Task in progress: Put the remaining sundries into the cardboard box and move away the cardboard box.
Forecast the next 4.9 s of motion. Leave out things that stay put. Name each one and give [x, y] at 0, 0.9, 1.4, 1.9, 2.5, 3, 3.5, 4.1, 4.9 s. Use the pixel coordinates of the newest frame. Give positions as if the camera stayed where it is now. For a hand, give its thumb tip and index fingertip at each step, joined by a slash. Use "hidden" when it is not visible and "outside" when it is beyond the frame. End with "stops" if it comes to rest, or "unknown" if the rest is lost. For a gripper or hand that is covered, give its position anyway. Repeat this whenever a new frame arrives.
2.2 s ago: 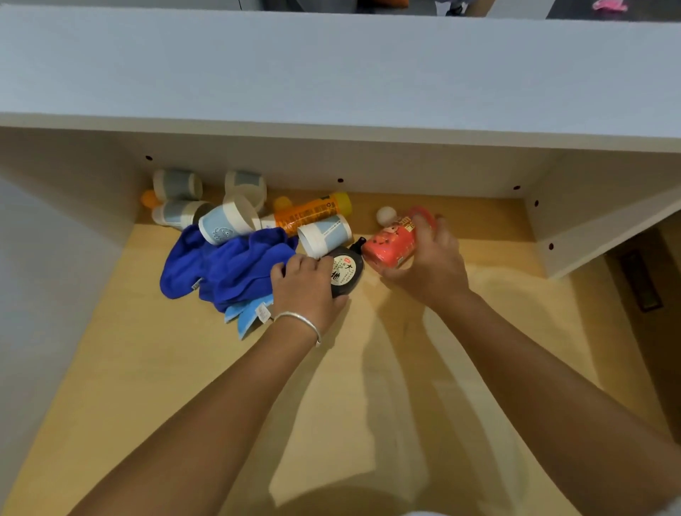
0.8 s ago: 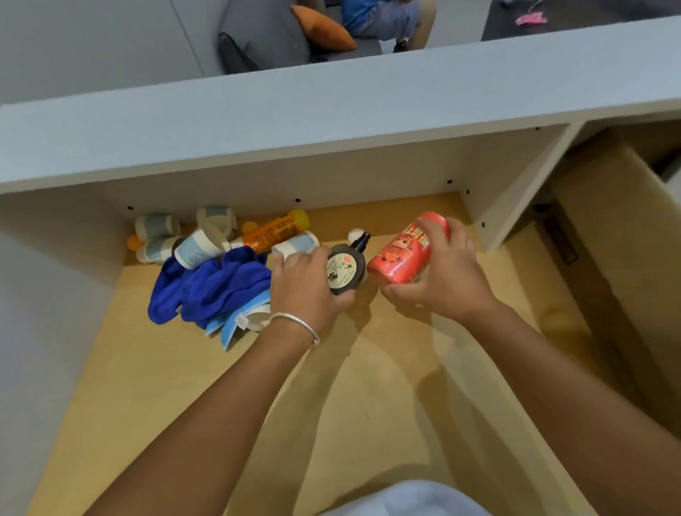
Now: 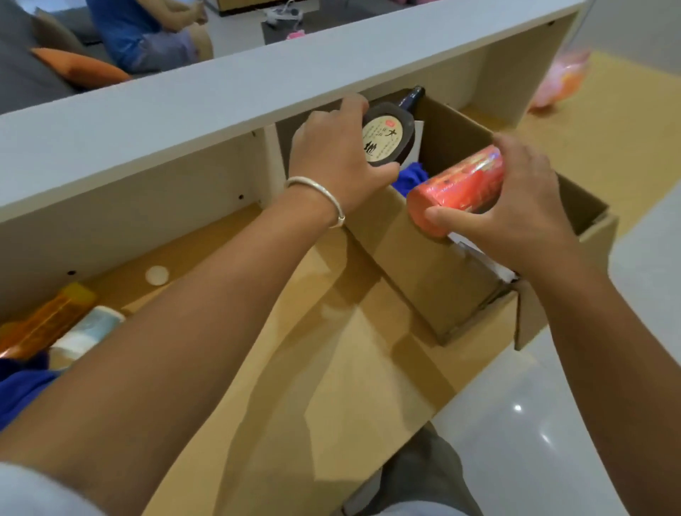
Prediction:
red drink can: [458, 189] hidden hidden hidden hidden hidden [442, 220] stops
blue and white paper cup: [87, 336] [87, 336] [93, 324] [107, 323] [120, 297] [330, 149] [450, 193] stops
white ping-pong ball: [158, 276] [158, 276] [183, 277] [193, 292] [235, 268] [417, 182] hidden hidden hidden
bunch of dark and light blue cloths: [21, 389] [21, 389] [21, 389] [21, 389] [21, 389] [21, 389] [21, 389] [21, 389] [6, 425]
left hand: [401, 163]/[367, 110] [97, 393]/[57, 372] [74, 349]/[37, 323] [95, 347]/[62, 321] [122, 330]/[81, 286] [342, 187]/[311, 121] [348, 222]/[313, 168] [18, 436]/outside outside
right hand: [433, 210]/[495, 131] [162, 322]/[169, 261] [152, 312]/[145, 274] [162, 297]/[145, 288] [197, 289]/[187, 257] [402, 196]/[407, 152] [404, 210]/[416, 160] [71, 372]/[54, 311] outside

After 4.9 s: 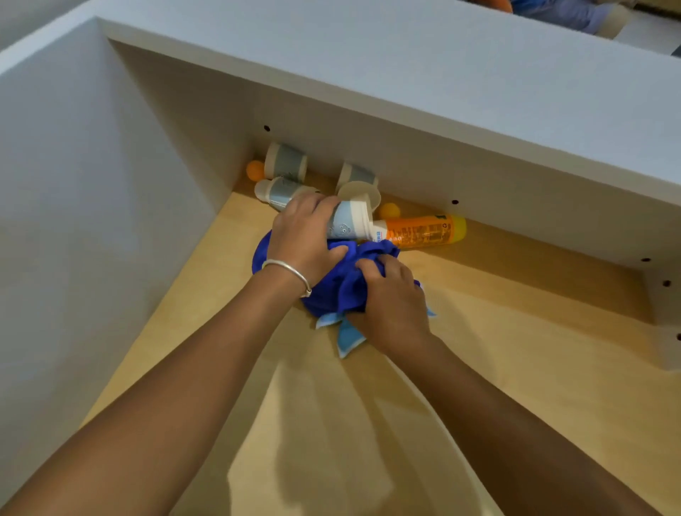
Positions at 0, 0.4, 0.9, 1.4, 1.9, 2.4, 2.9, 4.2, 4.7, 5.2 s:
blue and white paper cup: [348, 219] [350, 209] [446, 225] outside outside outside hidden hidden hidden hidden
bunch of dark and light blue cloths: [343, 279] [359, 275] [524, 281] outside outside outside stops
orange bottle with yellow cap: [415, 231] [415, 231] [415, 231] [415, 231] [415, 231] [415, 231] [415, 231] [416, 269] [523, 344] outside
blue and white paper cup: [518, 244] [518, 244] [518, 244] [518, 244] [518, 244] [518, 244] [518, 244] [519, 278] outside outside
left hand: [347, 245]/[334, 199] [348, 232]/[329, 199] [437, 259]/[412, 208] outside outside outside [461, 325]/[438, 264] [418, 288]/[418, 259] [544, 383]/[551, 337] outside
right hand: [347, 306]/[361, 261] [405, 277]/[404, 267] [632, 314]/[672, 299] outside unknown

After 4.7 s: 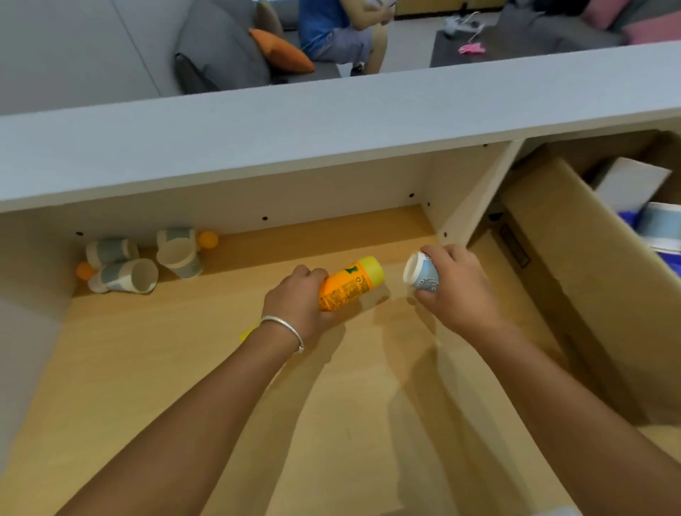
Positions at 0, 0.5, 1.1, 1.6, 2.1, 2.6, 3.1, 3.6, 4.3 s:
orange bottle with yellow cap: [330, 295] [533, 225] [646, 238] [655, 248] stops
blue and white paper cup: [422, 271] outside outside hidden hidden hidden hidden hidden outside
blue and white paper cup: [129, 277] [129, 277] [129, 277] [129, 277] [129, 277] [148, 277] [157, 291] [271, 280] outside
orange ping-pong ball: [209, 239] [209, 239] [209, 239] [209, 239] [209, 239] [222, 243] [246, 274] [372, 280] outside
left hand: [334, 313]/[329, 280] [554, 254]/[569, 205] [639, 234]/outside [321, 286]/[320, 247] [155, 315]/[129, 282] [142, 291]/[126, 251] [154, 304]/[138, 281] [277, 305]/[265, 260] outside
right hand: [417, 289]/[423, 250] outside outside [431, 278]/[445, 222] [255, 295]/[254, 250] [227, 259]/[222, 230] [254, 278]/[243, 265] [368, 289]/[363, 258] outside

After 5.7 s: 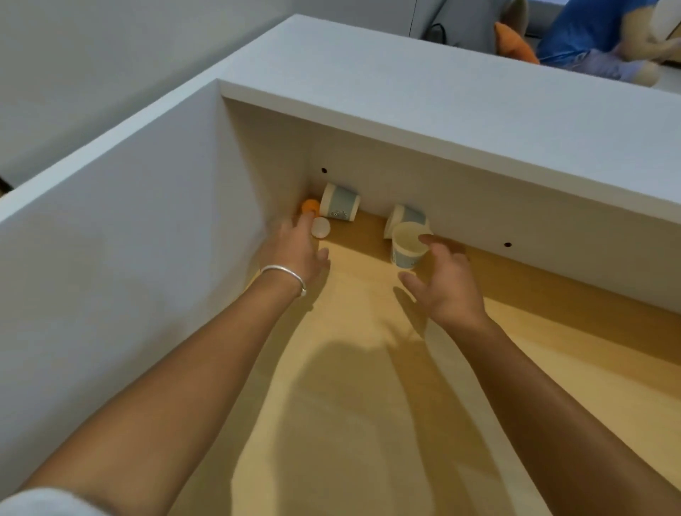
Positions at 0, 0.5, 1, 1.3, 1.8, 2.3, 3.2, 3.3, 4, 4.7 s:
white ping-pong ball: [320, 227] [337, 238] [467, 288] outside hidden hidden hidden hidden hidden hidden
blue and white paper cup: [410, 245] [411, 248] [574, 327] outside hidden hidden hidden hidden hidden hidden
blue and white paper cup: [339, 202] [339, 202] [339, 202] [339, 202] [339, 202] [339, 202] [339, 202] [339, 202] [355, 215] [577, 319]
blue and white paper cup: [406, 218] [406, 218] [406, 218] [406, 218] [406, 218] [406, 218] [406, 218] [406, 218] [408, 237] outside
left hand: [326, 249]/[313, 215] [337, 243]/[337, 247] [483, 300]/[486, 260] outside unknown
right hand: [401, 270]/[424, 237] [417, 262]/[418, 260] [592, 368]/[597, 357] outside unknown

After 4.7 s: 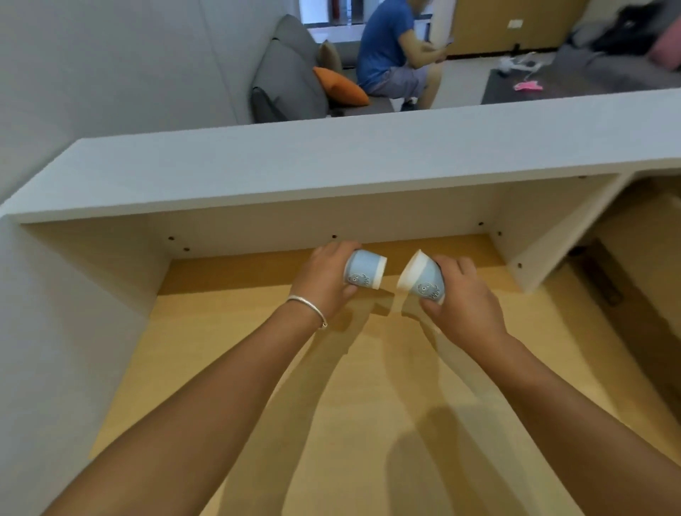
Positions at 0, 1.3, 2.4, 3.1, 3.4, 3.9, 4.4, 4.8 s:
blue and white paper cup: [364, 269] outside stops
blue and white paper cup: [422, 278] outside outside stops
left hand: [354, 286]/[359, 249] outside outside outside outside outside outside outside
right hand: [424, 301]/[432, 260] outside outside outside outside outside outside outside

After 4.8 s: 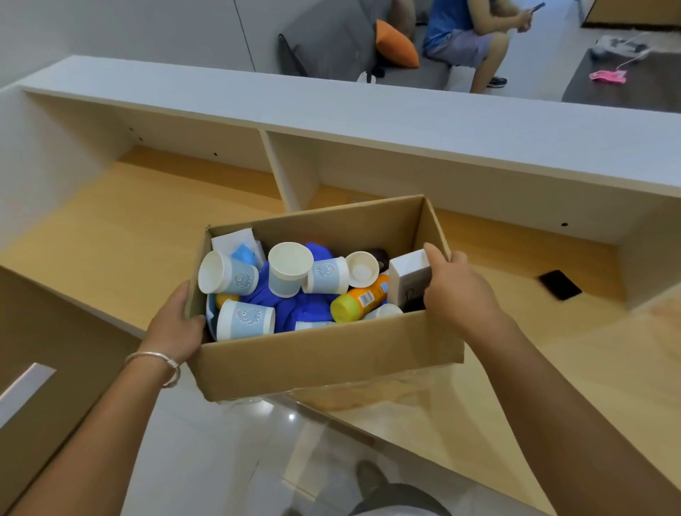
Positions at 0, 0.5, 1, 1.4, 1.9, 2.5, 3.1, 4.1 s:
left hand: [201, 317]/[210, 282] [218, 322]/[206, 315] [273, 400]/[283, 347] outside outside outside outside [507, 501]/[506, 496]
right hand: [436, 288]/[428, 245] [480, 338]/[470, 293] outside/[621, 468] outside outside outside outside outside

